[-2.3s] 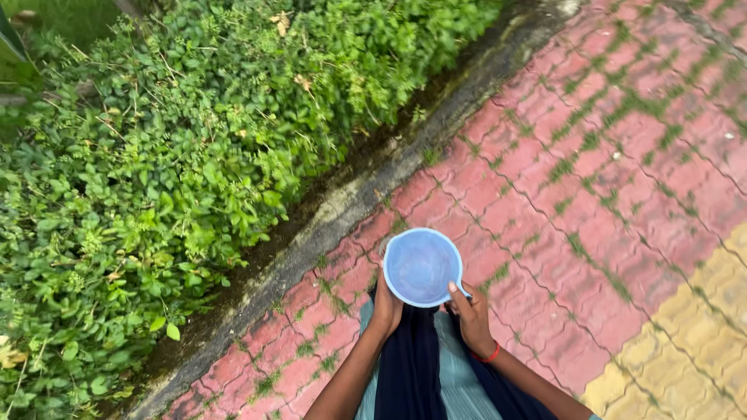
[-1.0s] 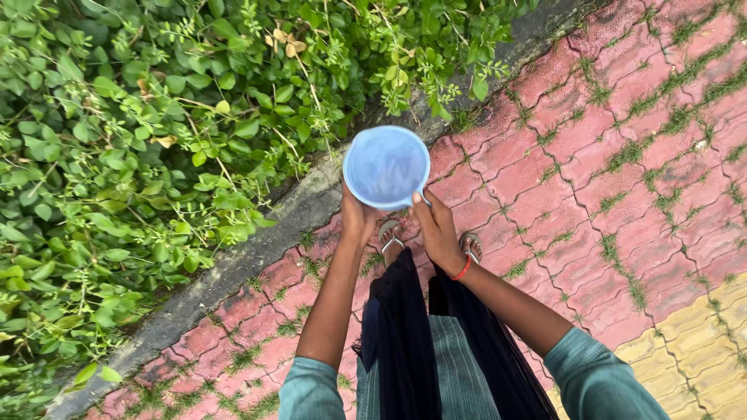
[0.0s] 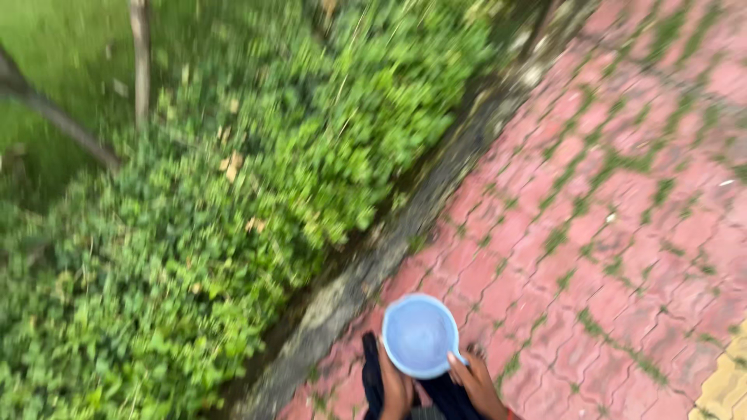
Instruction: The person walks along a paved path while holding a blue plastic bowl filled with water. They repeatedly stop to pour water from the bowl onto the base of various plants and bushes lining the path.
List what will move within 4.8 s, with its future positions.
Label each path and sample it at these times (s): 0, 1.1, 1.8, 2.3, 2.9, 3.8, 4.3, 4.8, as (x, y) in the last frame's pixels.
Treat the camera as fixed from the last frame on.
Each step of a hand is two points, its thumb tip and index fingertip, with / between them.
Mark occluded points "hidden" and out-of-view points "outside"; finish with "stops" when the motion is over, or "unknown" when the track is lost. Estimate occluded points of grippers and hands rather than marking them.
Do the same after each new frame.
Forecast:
blue plastic bowl with handle: (420, 336) (634, 232) (698, 93) (692, 48) (606, 20) outside outside outside
left hand: (380, 344)/(395, 326) (596, 210)/(614, 210) (640, 96)/(651, 95) (646, 66)/(641, 64) (572, 38)/(571, 37) (500, 21)/(499, 23) (488, 16)/(489, 17) (506, 4)/(502, 5)
right hand: (451, 356)/(455, 373) (674, 262)/(660, 272) outside/(733, 117) outside (652, 3)/(640, 17) outside outside outside

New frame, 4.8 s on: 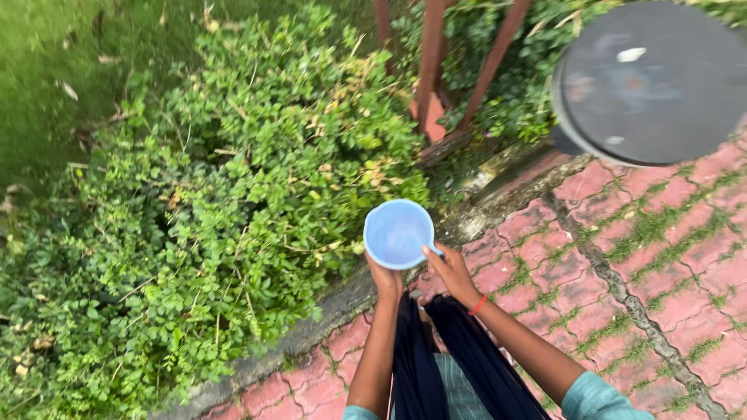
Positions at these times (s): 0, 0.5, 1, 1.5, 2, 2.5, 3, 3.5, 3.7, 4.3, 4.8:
blue plastic bowl with handle: (399, 234) (558, 291) outside outside outside outside outside outside outside outside outside
left hand: (366, 247)/(375, 232) (506, 293)/(510, 274) (726, 293)/(734, 287) outside outside outside outside outside outside outside outside
right hand: (426, 250)/(425, 261) (611, 321)/(602, 333) outside outside outside outside outside outside outside outside outside

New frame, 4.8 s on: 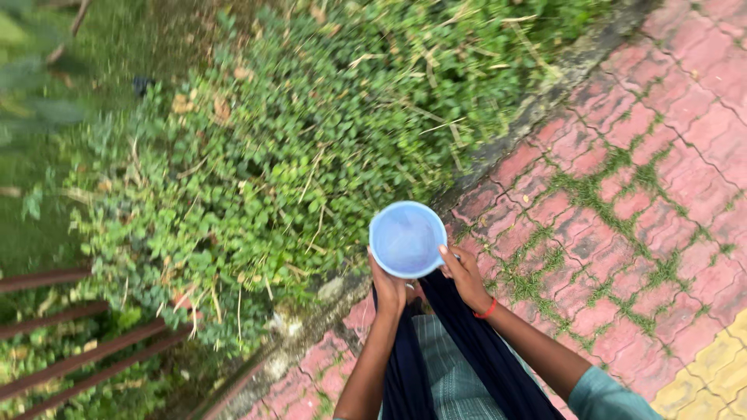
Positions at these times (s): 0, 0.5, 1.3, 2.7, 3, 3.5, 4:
blue plastic bowl with handle: (407, 239) (551, 246) (706, 181) outside outside outside outside
left hand: (370, 253)/(383, 236) (500, 244)/(511, 229) (644, 163)/(658, 164) (737, 14)/(729, 11) (734, 7)/(727, 5) (684, 17)/(685, 13) (629, 9)/(625, 7)
right hand: (442, 249)/(443, 267) (598, 270)/(590, 287) outside/(734, 231) outside outside outside outside

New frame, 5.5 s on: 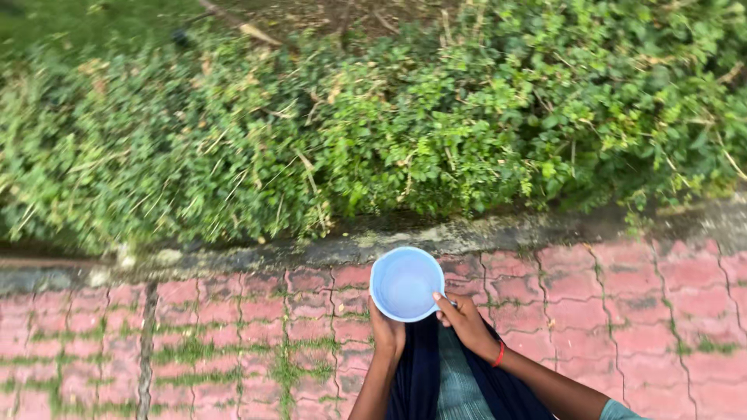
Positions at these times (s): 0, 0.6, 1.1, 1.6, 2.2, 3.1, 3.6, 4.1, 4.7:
blue plastic bowl with handle: (407, 283) (307, 336) outside outside outside outside outside outside outside
left hand: (371, 294)/(385, 280) (279, 372)/(290, 342) outside outside outside outside outside outside outside
right hand: (437, 298)/(437, 314) (340, 333)/(347, 348) outside outside outside outside outside outside outside

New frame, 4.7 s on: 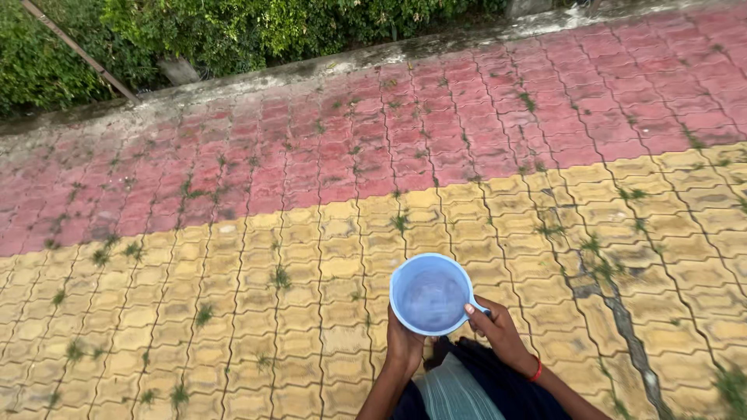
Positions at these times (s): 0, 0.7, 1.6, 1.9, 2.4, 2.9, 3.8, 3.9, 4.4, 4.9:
blue plastic bowl with handle: (432, 294) (393, 149) (372, 42) (368, 17) outside outside outside outside outside outside
left hand: (390, 303)/(410, 292) (366, 158)/(381, 155) (352, 53)/(364, 54) (350, 26)/(360, 29) outside outside outside outside outside outside
right hand: (468, 309)/(469, 324) (421, 144)/(415, 157) (391, 37)/(390, 47) (385, 4)/(380, 14) outside outside outside outside outside outside

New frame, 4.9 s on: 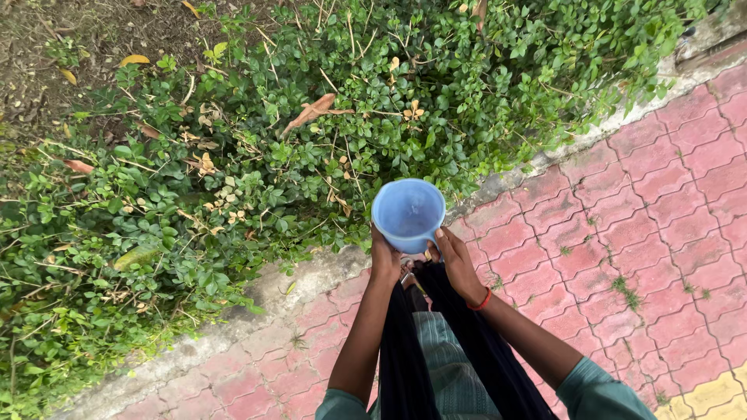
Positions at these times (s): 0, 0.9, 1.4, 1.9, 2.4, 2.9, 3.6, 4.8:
blue plastic bowl with handle: (409, 213) (474, 222) (632, 253) (723, 219) (736, 141) (731, 99) (681, 70) outside
left hand: (372, 222)/(387, 212) (428, 227)/(439, 213) (566, 244)/(577, 234) (652, 205)/(659, 199) (670, 145)/(670, 138) (676, 117)/(674, 110) (635, 101)/(627, 97) (745, 144)/(737, 131)
right hand: (438, 232)/(429, 245) (520, 255)/(506, 262) (698, 294)/(679, 310) outside outside outside outside outside

